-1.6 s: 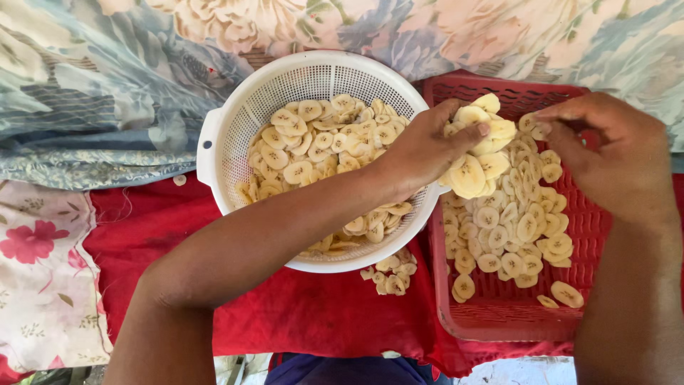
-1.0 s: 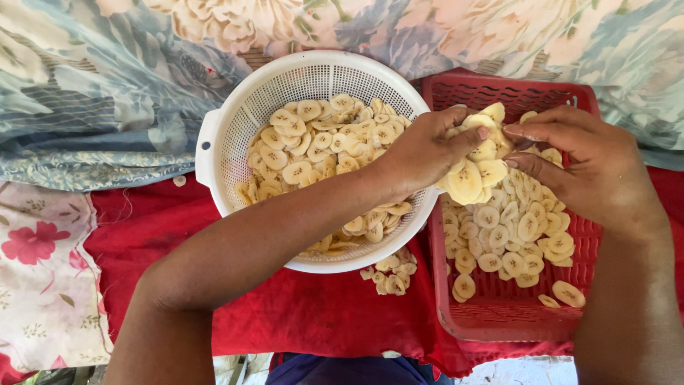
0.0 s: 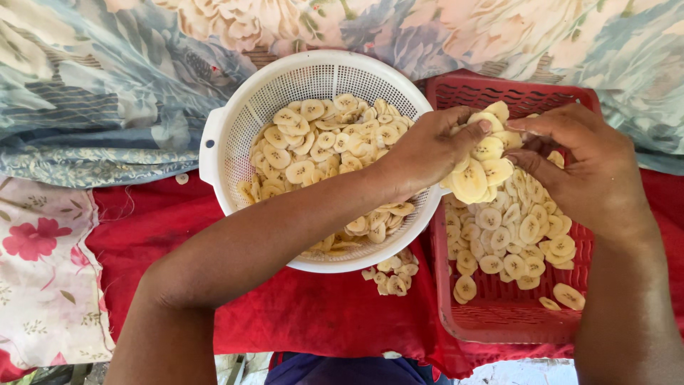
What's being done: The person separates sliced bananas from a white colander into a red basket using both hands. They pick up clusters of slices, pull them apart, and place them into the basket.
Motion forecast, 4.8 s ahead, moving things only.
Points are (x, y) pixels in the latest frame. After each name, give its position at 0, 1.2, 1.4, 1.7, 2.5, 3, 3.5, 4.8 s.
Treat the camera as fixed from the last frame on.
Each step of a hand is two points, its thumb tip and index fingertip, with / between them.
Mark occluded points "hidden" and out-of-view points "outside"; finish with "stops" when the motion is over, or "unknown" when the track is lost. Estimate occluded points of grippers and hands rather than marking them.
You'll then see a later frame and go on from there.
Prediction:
oval banana slice: hidden (524, 129) (544, 115) (548, 125) hidden hidden hidden hidden
left hand: (485, 125)/(487, 130) (486, 120)/(469, 111) (480, 119)/(486, 128) (482, 117)/(488, 125) (483, 126)/(491, 148) (480, 123)/(481, 130) (481, 123)/(486, 143) (473, 135)/(460, 119)
right hand: (508, 157)/(510, 125) (544, 127)/(551, 120) (568, 103)/(582, 104) (556, 126)/(566, 128) (501, 155)/(502, 118) (562, 128)/(573, 130) (552, 142)/(550, 130) (550, 120)/(553, 118)

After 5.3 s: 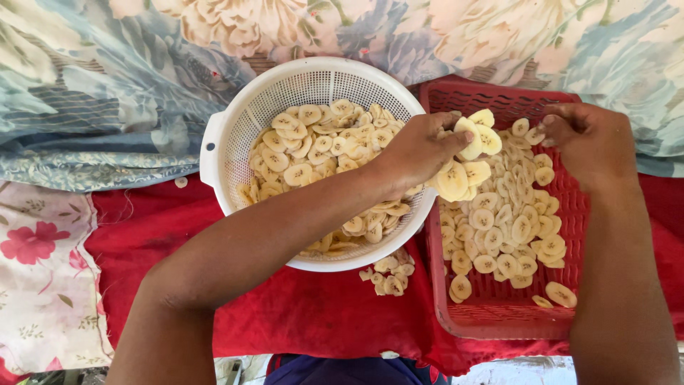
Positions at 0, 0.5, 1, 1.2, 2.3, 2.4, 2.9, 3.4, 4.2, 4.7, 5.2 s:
bunch of banana slices: (467, 157) (469, 157) (474, 169) (470, 166) (464, 180) (463, 178) (468, 177) (468, 170) (468, 179) (463, 165) (466, 156)
oval banana slice: hidden (492, 118) (501, 132) (510, 128) hidden hidden hidden hidden hidden hidden hidden
oval banana slice: hidden hidden hidden hidden (511, 134) (507, 136) (504, 136) (517, 119) hidden hidden hidden
left hand: (470, 135)/(459, 116) (475, 134)/(477, 129) (485, 145)/(481, 129) (481, 142)/(480, 133) (488, 144)/(484, 142) (485, 139)/(486, 144) (488, 133)/(484, 147) (478, 136)/(478, 135) (485, 137)/(493, 152) (471, 132)/(486, 122) (467, 133)/(472, 88)
right hand: (550, 123)/(551, 113) (507, 144)/(508, 135) (515, 138)/(511, 134) (528, 132)/(524, 125) (528, 130)/(534, 134) (532, 139)/(530, 134) (512, 134)/(522, 127) (544, 114)/(541, 105) (521, 135)/(515, 121) (479, 270)/(471, 262) (541, 169)/(540, 158)

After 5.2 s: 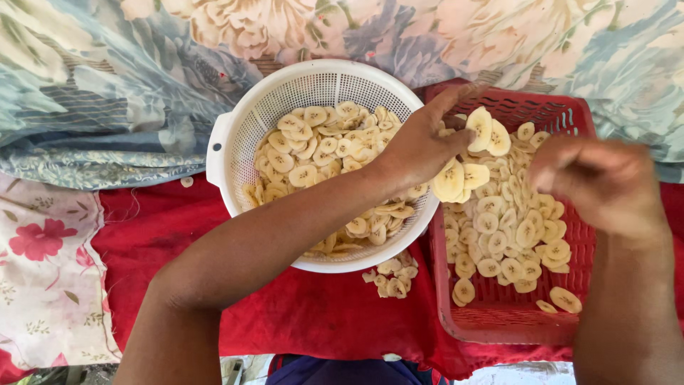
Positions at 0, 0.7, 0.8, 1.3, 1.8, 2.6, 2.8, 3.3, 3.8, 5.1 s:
bunch of banana slices: (468, 158) (458, 170) (460, 169) (460, 171) (451, 182) (461, 168) (461, 154) (465, 150) (466, 159) (466, 184)
oval banana slice: (496, 138) (519, 114) (521, 127) hidden hidden hidden hidden hidden hidden hidden
oval banana slice: (478, 129) (477, 139) (481, 137) (484, 143) (522, 125) hidden hidden hidden hidden hidden
left hand: (469, 136)/(474, 90) (473, 137)/(474, 134) (472, 138)/(473, 137) (473, 139)/(470, 141) (476, 144)/(467, 149) (460, 110)/(469, 142) (464, 113)/(467, 120) (469, 134)/(469, 112) (468, 145)/(474, 124) (489, 161)/(497, 137)
right hand: (543, 172)/(542, 161) (535, 122)/(540, 119) (528, 128)/(535, 122) (536, 124)/(531, 118) (531, 124)/(539, 127) (514, 155)/(512, 153) (472, 265)/(472, 255) (487, 160)/(503, 144) (495, 159)/(491, 139) (545, 128)/(538, 120)

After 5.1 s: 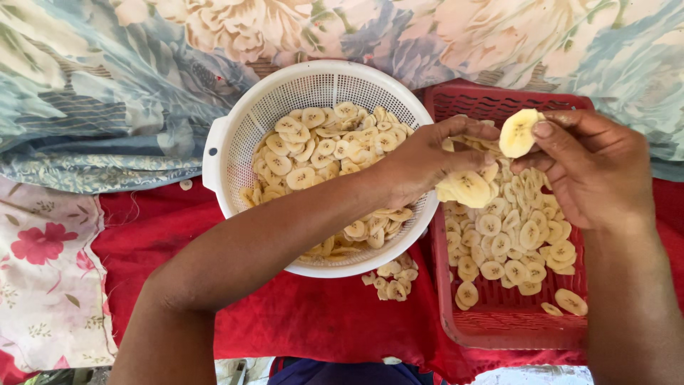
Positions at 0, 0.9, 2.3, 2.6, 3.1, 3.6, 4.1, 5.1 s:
bunch of banana slices: (466, 184) (465, 161) (468, 163) (471, 162) (470, 162) (461, 166) (458, 163) (473, 158)
oval banana slice: hidden hidden (498, 138) (531, 130) hidden hidden hidden hidden
oval banana slice: hidden hidden hidden (495, 137) (496, 138) (513, 138) hidden hidden
left hand: (489, 161)/(497, 137) (477, 130)/(480, 133) (482, 138)/(482, 142) (480, 136)/(481, 140) (480, 138)/(481, 141) (467, 122)/(469, 124) (468, 118)/(465, 129) (465, 164)/(477, 129)
right hand: (545, 127)/(538, 119) (536, 124)/(531, 123) (504, 145)/(508, 132) (547, 133)/(553, 129) (550, 117)/(545, 113) (527, 131)/(533, 134) (464, 191)/(471, 158) (554, 137)/(557, 125)

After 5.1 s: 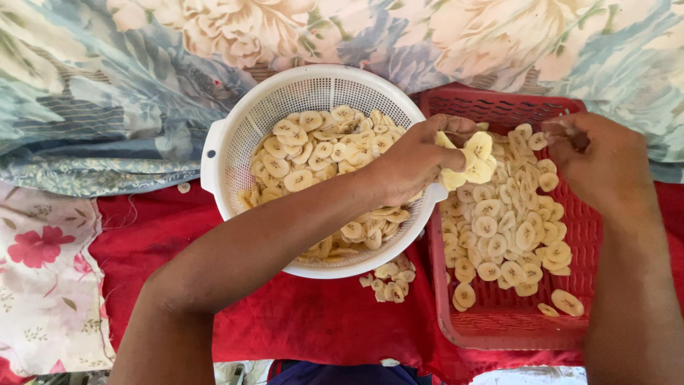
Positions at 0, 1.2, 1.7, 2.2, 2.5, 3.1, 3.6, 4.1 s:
bunch of banana slices: (470, 160) (463, 176) (471, 168) (472, 167) (471, 169) (473, 158) (474, 151) (469, 134)
left hand: (462, 166)/(474, 131) (485, 182)/(497, 156) (470, 172)/(478, 153) (473, 170)/(483, 149) (472, 172)/(475, 152) (479, 168)/(476, 146) (479, 154)/(479, 139) (470, 136)/(470, 123)
right hand: (549, 139)/(552, 127) (491, 165)/(496, 150) (562, 144)/(565, 142) (547, 140)/(544, 128) (511, 160)/(503, 146) (501, 164)/(495, 139) (502, 181)/(488, 139) (514, 158)/(508, 123)

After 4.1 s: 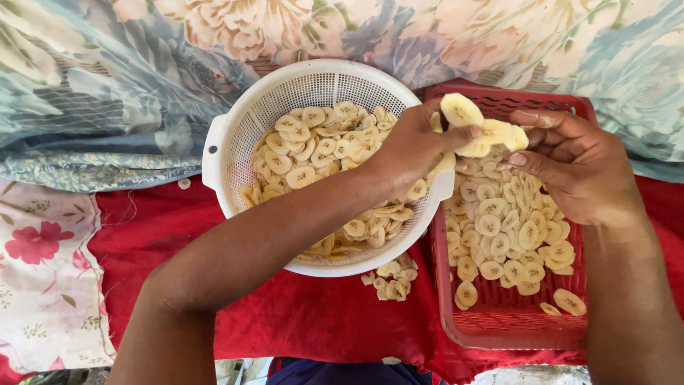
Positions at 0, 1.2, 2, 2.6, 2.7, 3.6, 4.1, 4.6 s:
bunch of banana slices: (474, 130) (483, 155) (467, 148) (472, 163) (473, 162) (468, 148) (461, 153) (467, 154)
oval banana slice: hidden hidden hidden hidden hidden (480, 147) (517, 122) hidden
left hand: (475, 133)/(475, 120) (482, 167)/(483, 148) (470, 144)/(475, 125) (476, 183)/(491, 152) (481, 180)/(491, 146) (466, 156)/(473, 127) (468, 153)/(478, 135) (468, 151)/(478, 138)
right hand: (520, 155)/(514, 119) (523, 140)/(531, 110) (500, 136)/(499, 132) (490, 155)/(492, 135) (497, 150)/(503, 136) (508, 159)/(507, 135) (541, 113)/(537, 115) (542, 135)/(551, 130)

